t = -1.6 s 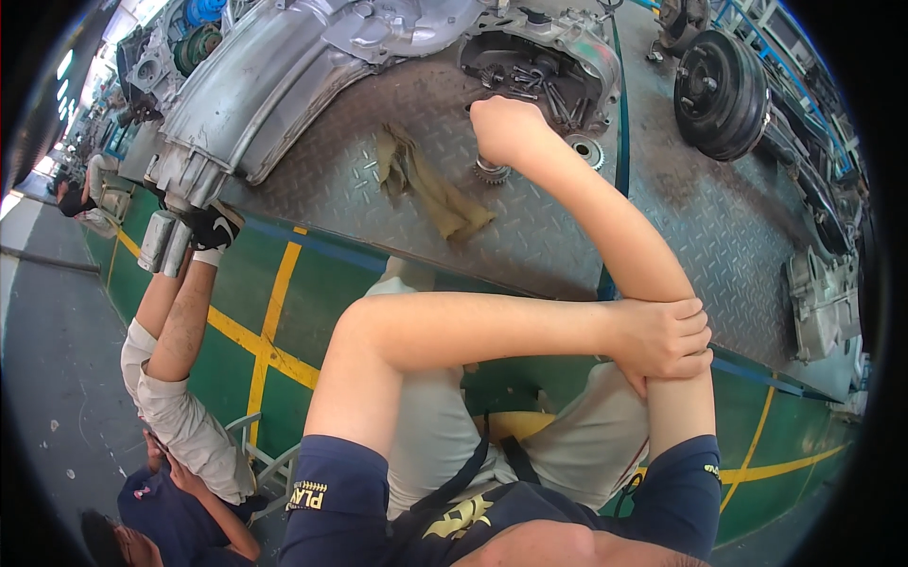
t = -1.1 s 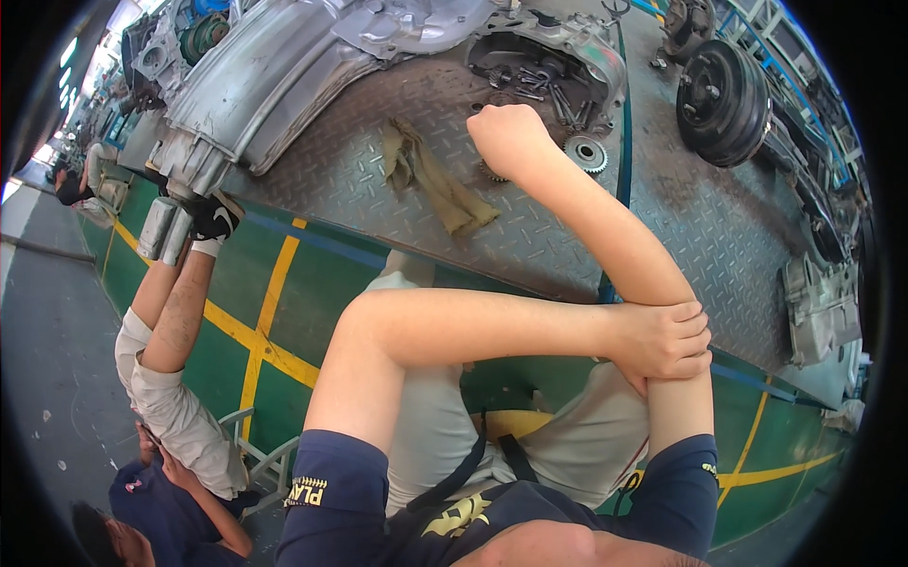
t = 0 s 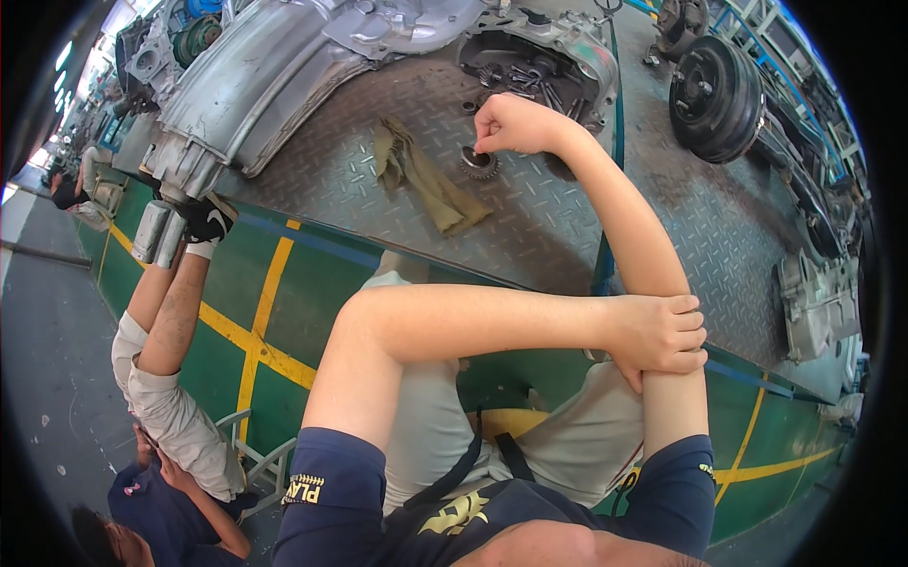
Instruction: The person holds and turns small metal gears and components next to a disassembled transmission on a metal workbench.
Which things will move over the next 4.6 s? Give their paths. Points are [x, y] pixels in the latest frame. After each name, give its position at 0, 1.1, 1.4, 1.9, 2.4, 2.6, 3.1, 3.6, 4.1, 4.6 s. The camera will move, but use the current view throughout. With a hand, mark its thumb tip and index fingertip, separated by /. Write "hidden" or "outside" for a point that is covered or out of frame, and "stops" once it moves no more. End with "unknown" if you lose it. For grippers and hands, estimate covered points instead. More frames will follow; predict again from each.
right hand: [479, 150]/[489, 147] [481, 151]/[489, 142] [476, 150]/[488, 144] [480, 152]/[486, 148] [485, 147]/[481, 145] [486, 155]/[484, 142] [476, 146]/[480, 140] [490, 147]/[485, 141] [493, 157]/[491, 143] [506, 157]/[500, 143]

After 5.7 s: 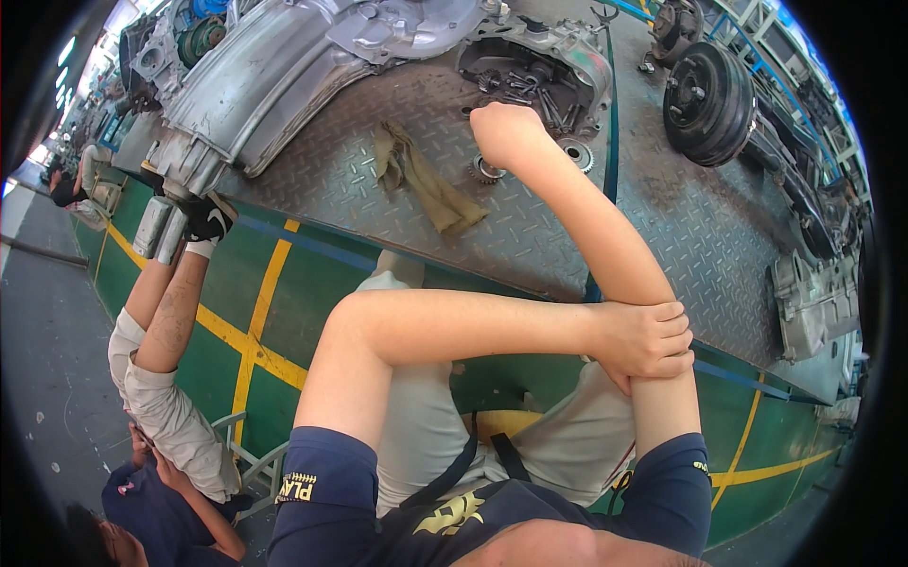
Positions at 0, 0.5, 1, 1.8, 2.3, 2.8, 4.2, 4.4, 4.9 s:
right hand: [499, 152]/[490, 141] [500, 154]/[489, 142] [498, 157]/[489, 142] [491, 143]/[484, 137] [490, 143]/[484, 136] [481, 150]/[488, 143] [483, 134]/[480, 130] [486, 136]/[481, 130] [479, 156]/[483, 146]

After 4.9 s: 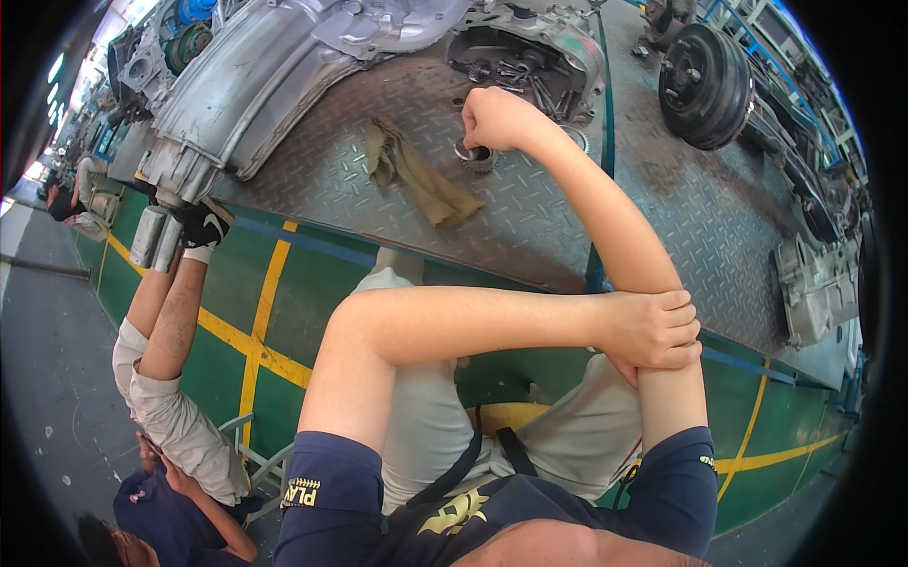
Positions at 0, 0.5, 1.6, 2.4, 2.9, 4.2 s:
small metal gear with raised collar: [475, 156] [479, 157] [491, 175] [492, 176] hidden [492, 171]
right hand: [473, 147]/[476, 137] [481, 145]/[492, 140] [493, 166]/[501, 149] [490, 145]/[484, 139] [479, 152]/[476, 148] [489, 158]/[486, 138]

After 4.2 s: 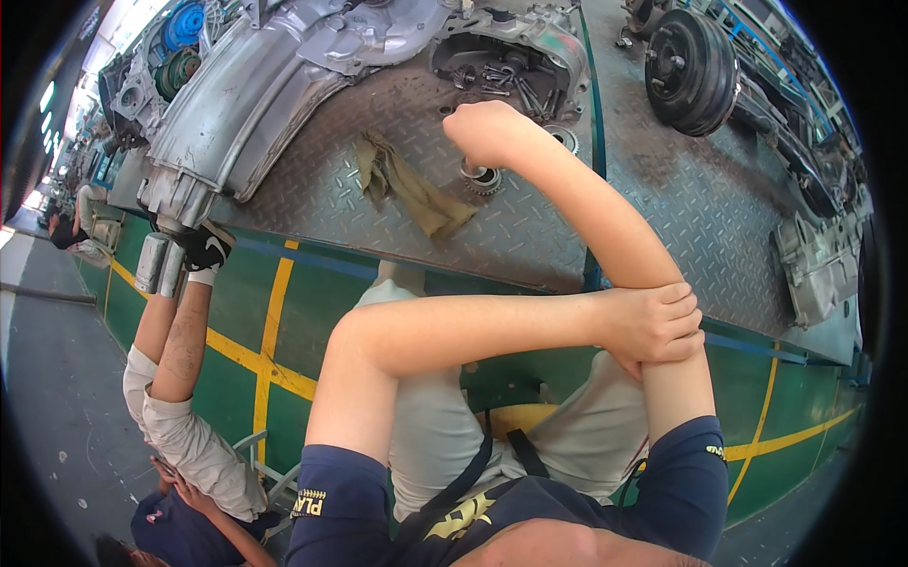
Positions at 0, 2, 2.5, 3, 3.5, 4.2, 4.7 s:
metal bolt: hidden [475, 172] [476, 157] [476, 138] [477, 117] [488, 129] [495, 138]
left hand: [657, 373]/[693, 335] [655, 370]/[704, 330] [571, 183]/[583, 133] [478, 151]/[477, 147] [482, 137]/[478, 132] [497, 145]/[497, 139] [501, 144]/[495, 142]
right hand: [479, 164]/[475, 145] [482, 161]/[476, 153] [477, 163]/[471, 155] [509, 158]/[507, 149] [487, 129]/[488, 120] [570, 323]/[578, 305] [562, 417]/[566, 404]

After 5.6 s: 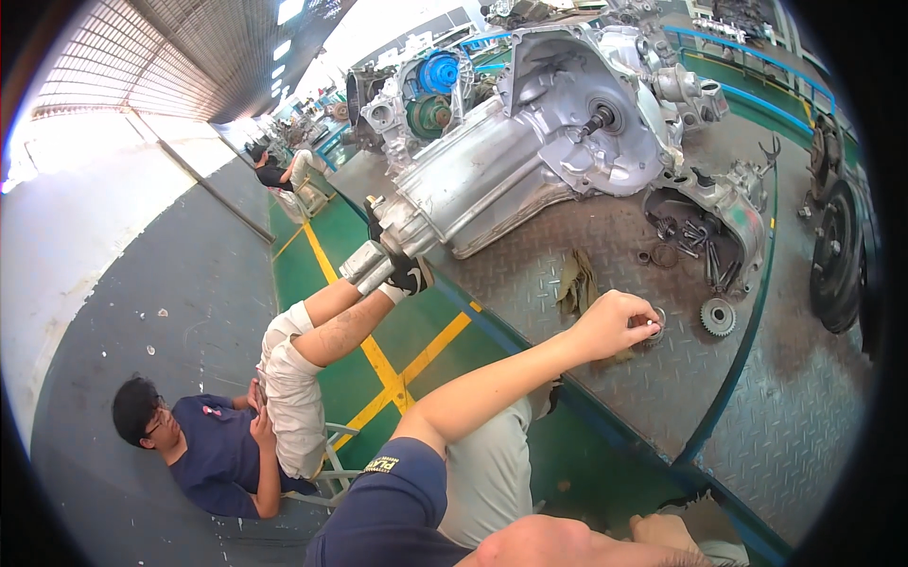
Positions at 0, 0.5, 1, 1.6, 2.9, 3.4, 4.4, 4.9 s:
metal bolt: [651, 323] [661, 299] [656, 315] [663, 327] hidden hidden [645, 316] [658, 319]
left hand: [656, 331]/[656, 321] [665, 301]/[660, 300] [653, 316]/[656, 310] [664, 329]/[662, 319] [658, 327]/[661, 321] [658, 323]/[649, 315] [635, 316]/[639, 307] [657, 324]/[659, 313]
right hand: [626, 541]/[638, 531] [614, 546]/[621, 538] [618, 545]/[623, 536] [617, 549]/[623, 539] [618, 541]/[630, 526] stops

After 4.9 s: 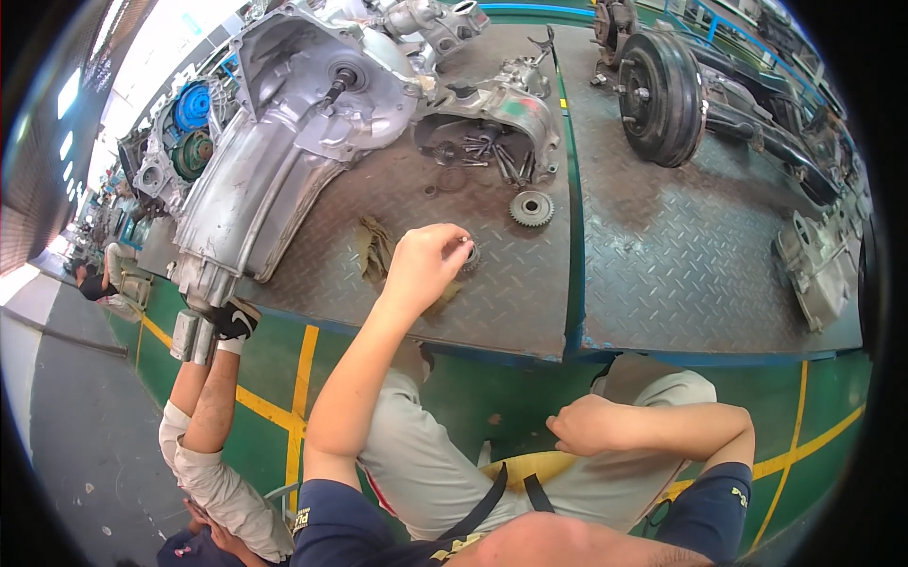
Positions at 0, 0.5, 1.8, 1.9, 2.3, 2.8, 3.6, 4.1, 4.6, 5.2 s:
small metal gear with raised collar: [470, 257] [461, 258] hidden hidden [465, 260] [459, 259] [465, 260] [451, 254] stops
metal bolt: [465, 242] hidden hidden hidden [462, 216] [452, 242] [461, 253] [446, 230] [437, 246] [452, 235]
left hand: [466, 247]/[464, 236] [454, 214]/[451, 222] [479, 244]/[476, 238] [482, 235]/[476, 232] [466, 218]/[454, 221] [442, 226]/[435, 233] [462, 251]/[460, 247] [442, 209]/[434, 216] [426, 249]/[425, 249] [450, 223]/[445, 226]
right hand: [563, 444]/[571, 431] [563, 438]/[567, 432] [556, 437]/[562, 428] [558, 438]/[565, 427] [558, 441]/[564, 421] [559, 439]/[567, 425] [537, 438]/[552, 421] [550, 431]/[555, 421] stops

